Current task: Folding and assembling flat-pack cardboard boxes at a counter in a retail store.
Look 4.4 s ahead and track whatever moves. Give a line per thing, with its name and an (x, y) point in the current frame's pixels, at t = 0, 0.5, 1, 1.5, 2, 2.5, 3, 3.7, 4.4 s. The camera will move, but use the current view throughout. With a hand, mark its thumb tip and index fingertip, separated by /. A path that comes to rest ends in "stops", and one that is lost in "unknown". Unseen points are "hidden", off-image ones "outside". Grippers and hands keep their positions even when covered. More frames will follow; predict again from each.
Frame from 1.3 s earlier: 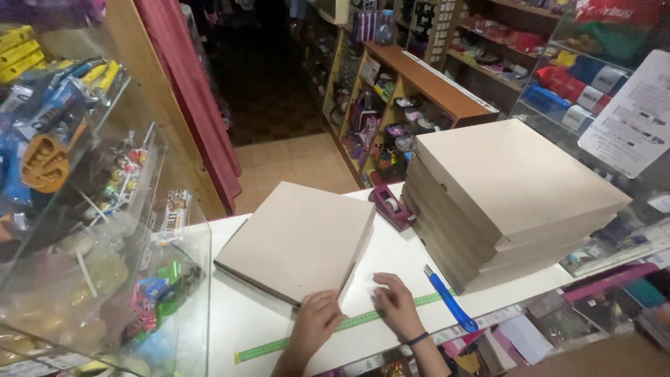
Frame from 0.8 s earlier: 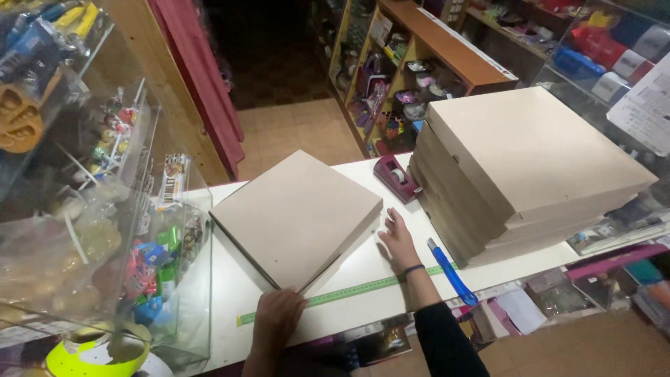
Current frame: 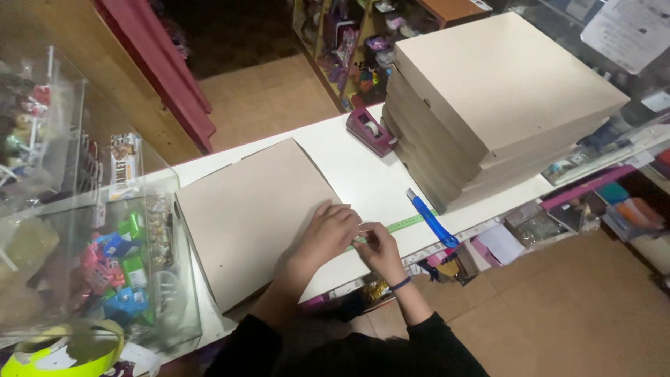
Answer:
flat brown cardboard box: (262, 220) (264, 219) (262, 215) (264, 209) (263, 211) (266, 215) (269, 215) (269, 214) (285, 218)
left hand: (354, 232)/(356, 224) (352, 227)/(357, 220) (353, 222)/(353, 217) (351, 232)/(353, 224) (334, 224)/(337, 205) (309, 160)/(292, 140) (240, 207)/(209, 190) (207, 245)/(201, 231) (219, 241)/(210, 228)
right hand: (353, 243)/(359, 227) (355, 239)/(355, 234) (355, 234)/(356, 234) (353, 235)/(353, 236) (352, 238)/(349, 239) (352, 218)/(348, 211) (334, 194)/(337, 178) (330, 200)/(329, 180) (351, 206)/(350, 183)

